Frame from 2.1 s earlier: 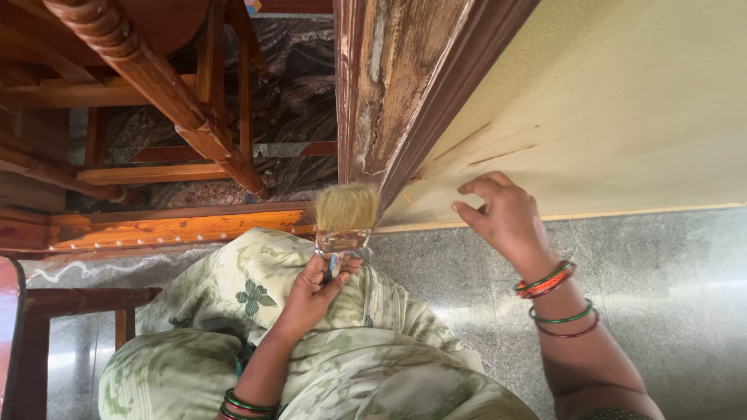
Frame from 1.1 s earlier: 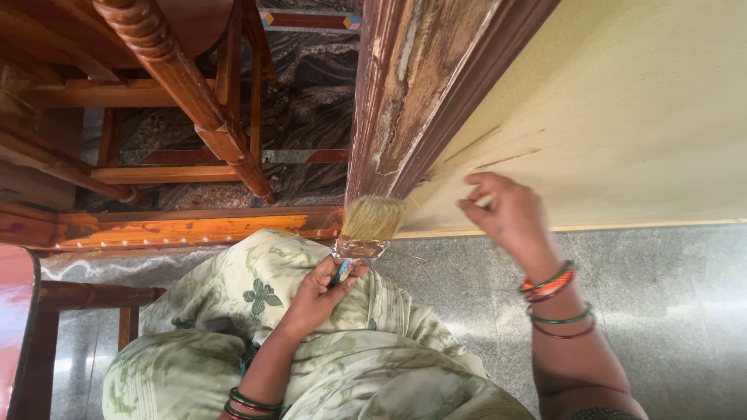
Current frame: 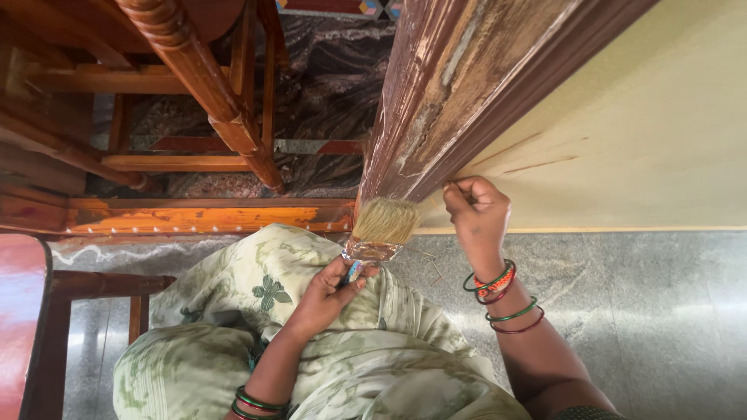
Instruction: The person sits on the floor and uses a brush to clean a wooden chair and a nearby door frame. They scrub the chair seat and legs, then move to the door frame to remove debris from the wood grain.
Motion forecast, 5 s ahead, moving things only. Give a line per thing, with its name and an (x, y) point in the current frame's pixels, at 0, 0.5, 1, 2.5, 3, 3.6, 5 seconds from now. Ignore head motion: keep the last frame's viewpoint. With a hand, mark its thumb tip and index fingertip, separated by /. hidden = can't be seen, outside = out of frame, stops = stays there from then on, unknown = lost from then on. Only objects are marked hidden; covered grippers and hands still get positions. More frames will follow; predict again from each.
left hand: (361, 284)/(369, 257) (366, 280)/(375, 253) (363, 279)/(372, 261) (357, 285)/(361, 270) stops
right hand: (450, 185)/(447, 191) (454, 188)/(453, 196) (434, 207)/(438, 203) (440, 181)/(440, 183) (482, 169)/(487, 167) (440, 189)/(440, 189) (435, 187)/(435, 188)

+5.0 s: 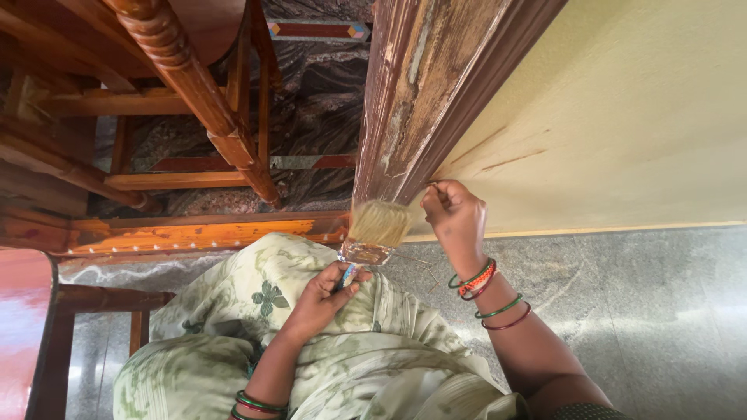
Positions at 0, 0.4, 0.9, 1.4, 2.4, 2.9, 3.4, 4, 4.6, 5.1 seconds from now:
paintbrush with blue handle: (368, 247) (367, 245) (363, 240) (365, 244) (378, 236) (396, 212) (471, 127) (374, 245) (383, 215) (466, 179)
left hand: (357, 287)/(361, 276) (356, 287)/(361, 275) (356, 285)/(360, 270) (354, 287)/(359, 274) (360, 288)/(365, 266) (400, 320)/(385, 280) (332, 279)/(335, 247) (285, 255)/(284, 243) (296, 258)/(295, 244) (297, 259)/(297, 245)
right hand: (429, 189)/(429, 190) (431, 186)/(429, 191) (473, 206)/(476, 205) (432, 185)/(438, 191) (398, 265)/(401, 257) (399, 245)/(381, 230) (450, 145)/(459, 111) (365, 249)/(346, 229) (370, 224)/(343, 215) (420, 195)/(416, 217)

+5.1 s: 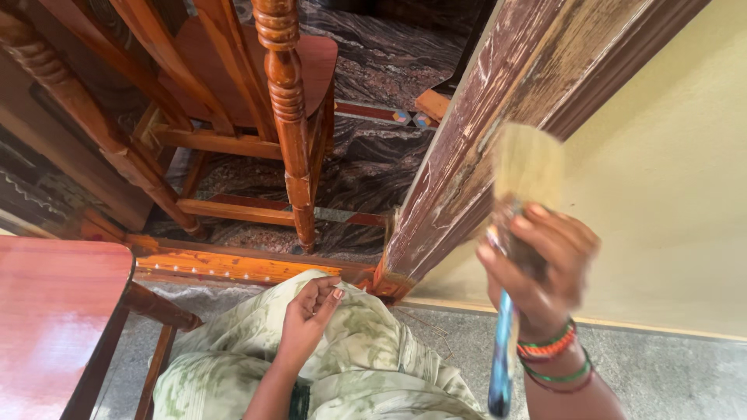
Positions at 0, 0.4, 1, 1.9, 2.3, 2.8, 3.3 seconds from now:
paintbrush with blue handle: (517, 231) (478, 253) (438, 247) (448, 261) (492, 232) (477, 247) (497, 220)
right hand: (476, 242)/(477, 254) (440, 267)/(447, 255) (420, 277)/(405, 261) (425, 272)/(415, 262) (470, 243)/(454, 235) (453, 251)/(446, 238) (464, 214)/(460, 213)

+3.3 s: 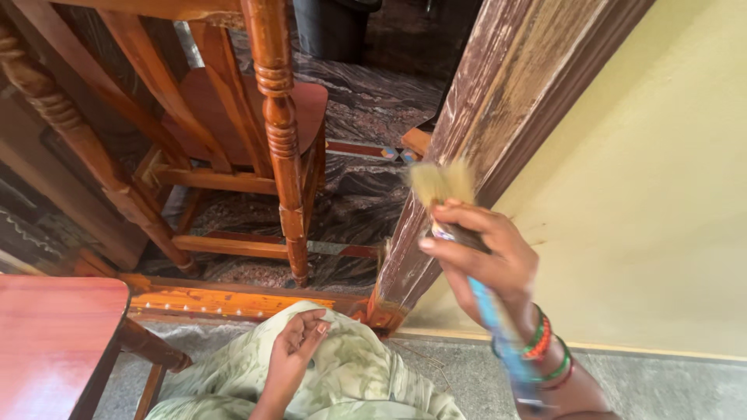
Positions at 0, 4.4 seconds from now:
paintbrush with blue handle: (462, 243) (447, 60)
left hand: (321, 328)/(324, 316) (318, 299)/(317, 284)
right hand: (434, 239)/(428, 238) (398, 121)/(378, 84)

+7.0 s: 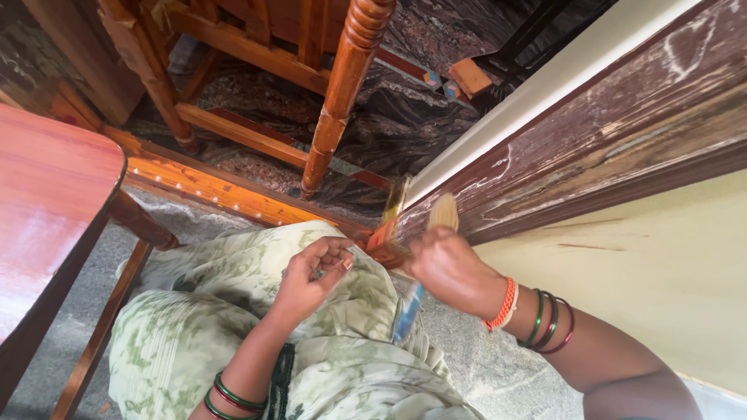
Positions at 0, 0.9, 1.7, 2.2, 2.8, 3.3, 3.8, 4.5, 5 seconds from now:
paintbrush with blue handle: (428, 257) (400, 283) (387, 249) (417, 271) (470, 279) (554, 253) (572, 190) (556, 228) (483, 256)
left hand: (347, 263)/(349, 245) (352, 269)/(352, 252) (354, 265)/(363, 246) (358, 267)/(366, 248) (365, 266)/(375, 248) (539, 370)/(512, 348) (531, 291)/(521, 281) (505, 326)/(485, 292) (487, 369)/(450, 321)
right hand: (428, 273)/(427, 278) (398, 281)/(389, 285) (382, 261)/(370, 258) (417, 286)/(389, 278) (470, 297)/(447, 291) (523, 287)/(511, 266) (609, 280)/(653, 279) (537, 271)/(500, 244) (494, 277)/(456, 273)

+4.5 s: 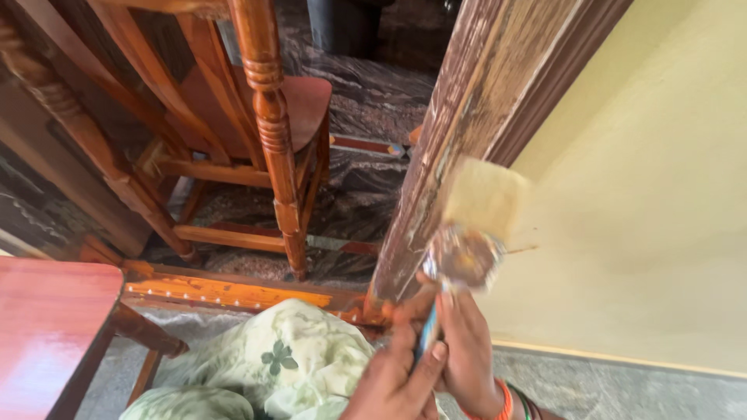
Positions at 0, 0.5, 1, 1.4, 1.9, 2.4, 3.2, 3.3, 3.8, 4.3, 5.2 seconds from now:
paintbrush with blue handle: (462, 258) (416, 297) (420, 294) (468, 231) (436, 258) (461, 222) (418, 263) (397, 293) (431, 271) (395, 268) (362, 246)
left hand: (439, 356)/(427, 329) (434, 403)/(411, 366) outside/(428, 408) outside/(421, 402) (409, 409)/(408, 383) (393, 385)/(392, 369) (383, 324)/(391, 311) (382, 322)/(392, 310) (364, 321)/(372, 310) (362, 312)/(389, 310) (387, 330)/(369, 282)
right hand: (451, 299)/(422, 283) (427, 313)/(399, 318) (429, 313)/(401, 326) (481, 261)/(436, 263) (436, 284)/(407, 274) (442, 249)/(413, 244) (410, 287)/(386, 292) (398, 306)/(379, 315) (433, 302)/(424, 302) (405, 295)/(403, 299) (430, 203)/(441, 171)

